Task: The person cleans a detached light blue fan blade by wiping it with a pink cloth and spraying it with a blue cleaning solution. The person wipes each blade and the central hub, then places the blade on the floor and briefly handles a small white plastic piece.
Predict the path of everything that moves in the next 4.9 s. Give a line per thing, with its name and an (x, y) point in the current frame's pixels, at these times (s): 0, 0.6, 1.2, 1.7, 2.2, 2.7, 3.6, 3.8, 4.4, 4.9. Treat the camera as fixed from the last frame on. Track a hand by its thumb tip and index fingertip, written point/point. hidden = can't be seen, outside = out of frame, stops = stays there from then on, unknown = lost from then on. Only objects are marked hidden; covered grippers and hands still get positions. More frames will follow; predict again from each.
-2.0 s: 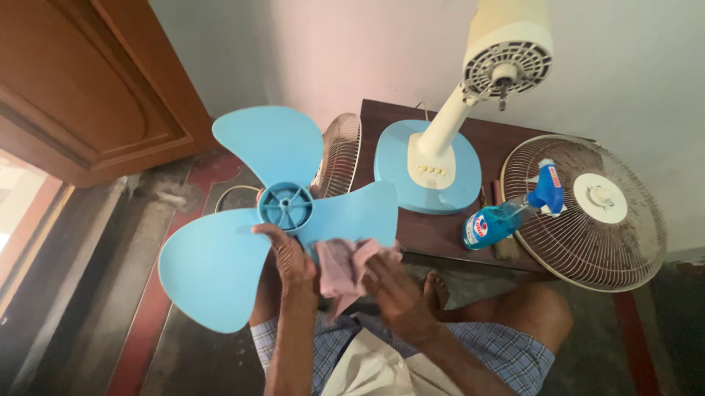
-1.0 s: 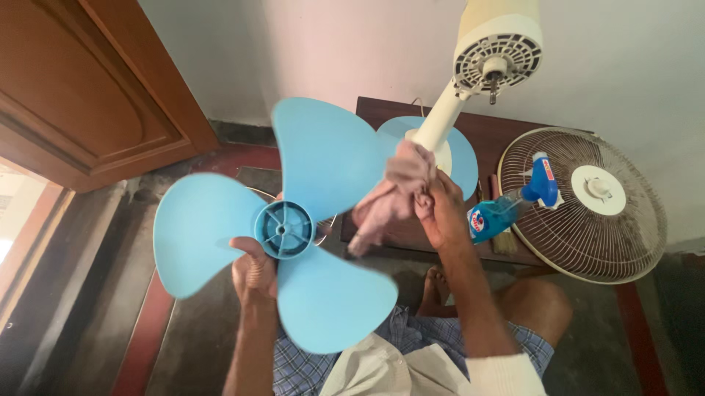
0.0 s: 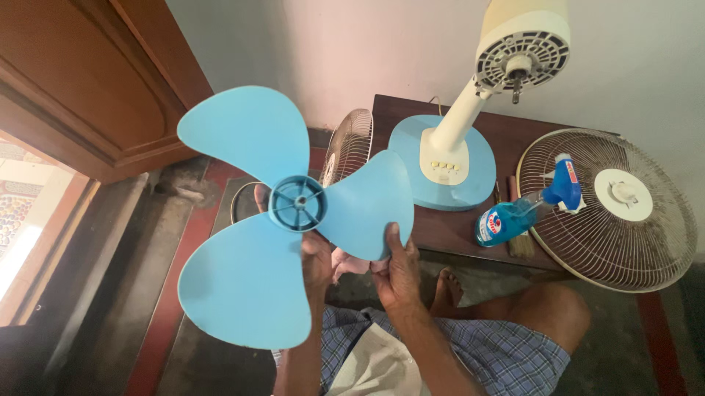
pink cloth: (355, 264) (364, 226) (362, 240) (362, 244) (391, 234) (371, 221) (359, 270) (343, 270) (321, 305) (382, 163)
left hand: (259, 252)/(291, 203) (289, 236)/(295, 192) (284, 240)/(273, 192) (293, 239)/(275, 191) (267, 239)/(271, 191) (273, 239)/(292, 194) (262, 243)/(296, 206) (266, 246)/(294, 203) (280, 226)/(306, 201) (304, 242)/(284, 194)
right hand: (396, 232)/(385, 226) (353, 262)/(338, 236) (360, 272)/(341, 251) (342, 281)/(325, 255) (383, 279)/(381, 247) (363, 256)/(353, 230) (357, 275)/(356, 268) (339, 278)/(340, 271) (333, 295)/(329, 287) (369, 201)/(380, 168)

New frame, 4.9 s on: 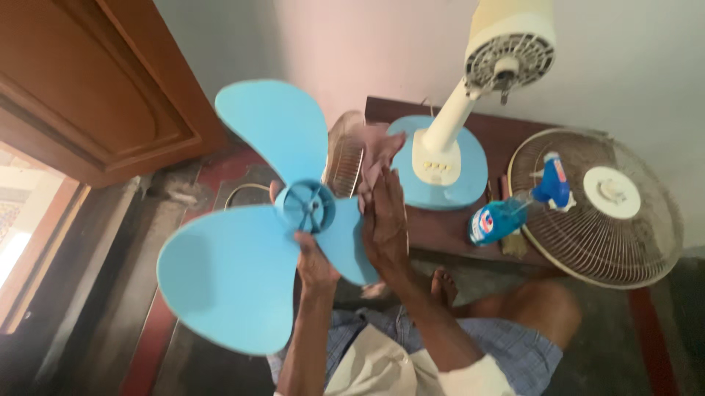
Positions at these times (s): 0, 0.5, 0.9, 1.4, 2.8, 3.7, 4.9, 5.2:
light blue three-blade fan propeller: (306, 207) (305, 203) (312, 206) (314, 234) (339, 230) (299, 196) (287, 176) (281, 176)
pink cloth: (377, 165) (390, 193) (364, 205) (329, 161) (351, 126) (385, 296) (441, 241) (450, 258)
left hand: (301, 242)/(282, 196) (288, 231)/(277, 180) (300, 230)/(320, 204) (279, 243)/(332, 213) (294, 246)/(343, 200) (275, 216)/(299, 202) (269, 200)/(253, 146) (257, 205)/(244, 138)
right hand: (364, 202)/(375, 170) (381, 234)/(385, 204) (350, 235)/(329, 239) (336, 208)/(318, 177) (360, 167)/(345, 148) (399, 245)/(393, 246) (460, 266)/(493, 224) (461, 253)/(465, 241)

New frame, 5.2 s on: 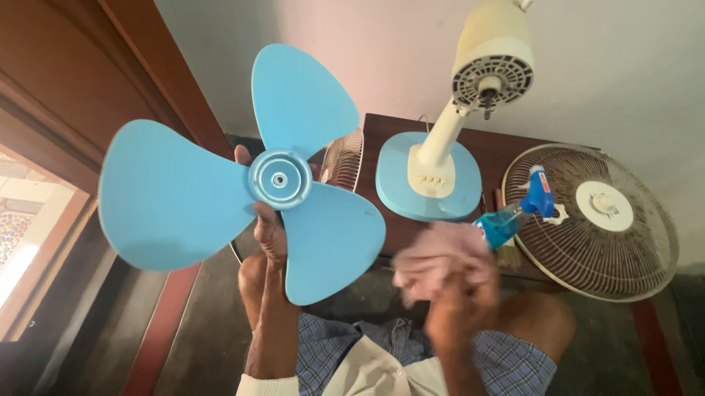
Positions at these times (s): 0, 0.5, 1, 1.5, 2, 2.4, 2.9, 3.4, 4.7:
light blue three-blade fan propeller: (280, 179) (311, 189) (308, 208) (298, 187) (310, 187) (280, 173) (283, 174) (293, 176) (317, 176)
pink cloth: (441, 261) (368, 187) (399, 145) (346, 214) (364, 181) (331, 257) (355, 253) (324, 285) (376, 278)
left hand: (257, 204)/(247, 145) (296, 209)/(285, 177) (295, 216)/(281, 194) (279, 204)/(279, 171) (290, 207)/(316, 181) (266, 207)/(270, 171) (263, 199)/(251, 164) (273, 199)/(272, 166) (276, 189)/(304, 160)
right hand: (451, 255)/(455, 245) (341, 237)/(341, 199) (411, 159)/(423, 150) (347, 259)/(321, 231) (350, 201)/(341, 188) (339, 292)/(329, 261) (347, 274)/(341, 245) (311, 308)/(306, 279) (373, 265)/(380, 253)

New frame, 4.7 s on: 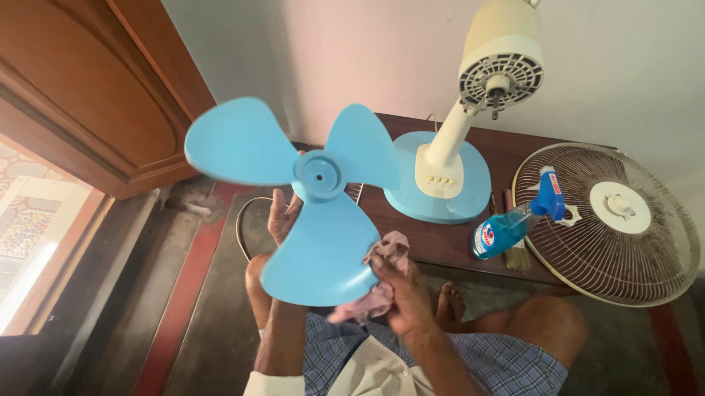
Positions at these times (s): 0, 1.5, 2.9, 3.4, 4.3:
light blue three-blade fan propeller: (318, 176) (301, 189) (294, 188) (325, 192) (322, 191)
pink cloth: (380, 277) (318, 266) (327, 263) (367, 212) (394, 263)
left hand: (277, 191)/(305, 161) (305, 227)/(315, 214) (281, 216)/(274, 180) (297, 222)/(292, 185) (300, 198)/(304, 162)
right hand: (377, 265)/(383, 252) (328, 282)/(318, 252) (333, 279)/(327, 259) (369, 229)/(373, 198) (389, 257)/(384, 248)

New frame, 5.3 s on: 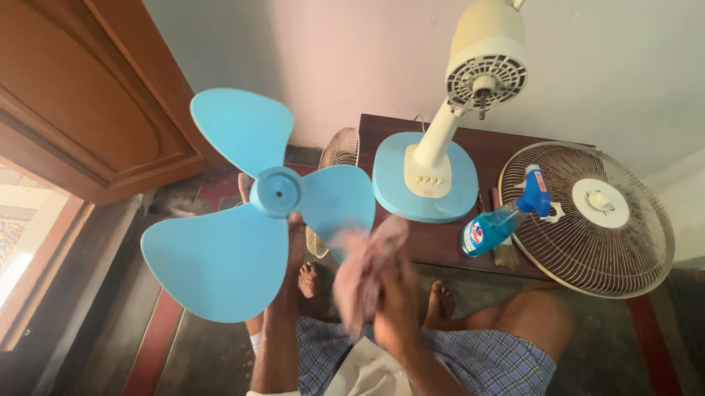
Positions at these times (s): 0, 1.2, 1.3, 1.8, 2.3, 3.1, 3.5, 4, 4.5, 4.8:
light blue three-blade fan propeller: (278, 192) (232, 205) (237, 206) (247, 204) (218, 205) (227, 204) (269, 179) (325, 87) (323, 72) (277, 39)
pink cloth: (366, 270) (337, 222) (350, 208) (335, 221) (261, 255) (343, 236) (374, 239) (426, 162) (425, 155) (417, 160)
left hand: (298, 233)/(257, 199) (229, 238)/(245, 216) (230, 240)/(250, 211) (239, 234)/(246, 208) (228, 233)/(234, 201) (221, 231)/(239, 193) (263, 232)/(244, 160) (186, 182)/(179, 159) (180, 169)/(173, 149) (215, 161)/(187, 132)
right hand: (375, 254)/(356, 248) (344, 237)/(341, 219) (337, 236)/(335, 219) (334, 239)/(338, 207) (275, 274)/(265, 247) (342, 241)/(346, 214) (386, 220)/(387, 198) (447, 137)/(452, 127) (442, 127)/(445, 119) (452, 135)/(445, 132)

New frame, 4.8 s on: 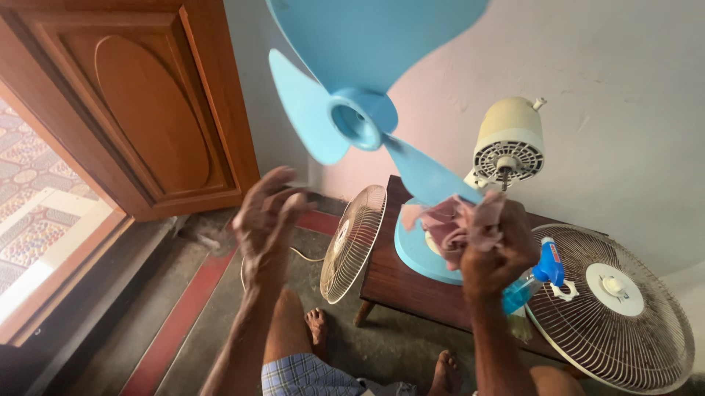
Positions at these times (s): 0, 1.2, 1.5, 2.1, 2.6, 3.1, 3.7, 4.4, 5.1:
light blue three-blade fan propeller: (359, 119) (414, 140) (429, 141) (437, 139) (357, 159) (378, 151) (462, 158) (369, 178) (350, 215)
pink cloth: (454, 223) (488, 222) (499, 223) (511, 228) (423, 264) (489, 273) (544, 267) (475, 278) (417, 253)
left hand: (294, 199)/(274, 174) (302, 179)/(305, 166) (317, 176)/(321, 163) (328, 173)/(325, 154) (378, 186)/(364, 166) (397, 189)/(394, 177) (329, 187)/(329, 171) (256, 215)/(261, 202) (271, 263)/(266, 256)
right hand: (486, 208)/(479, 204) (502, 196)/(501, 200) (514, 200)/(513, 199) (531, 205)/(530, 204) (420, 282)/(425, 267) (462, 237)/(457, 232) (524, 228)/(521, 226) (451, 251)/(454, 249) (407, 232)/(410, 232)

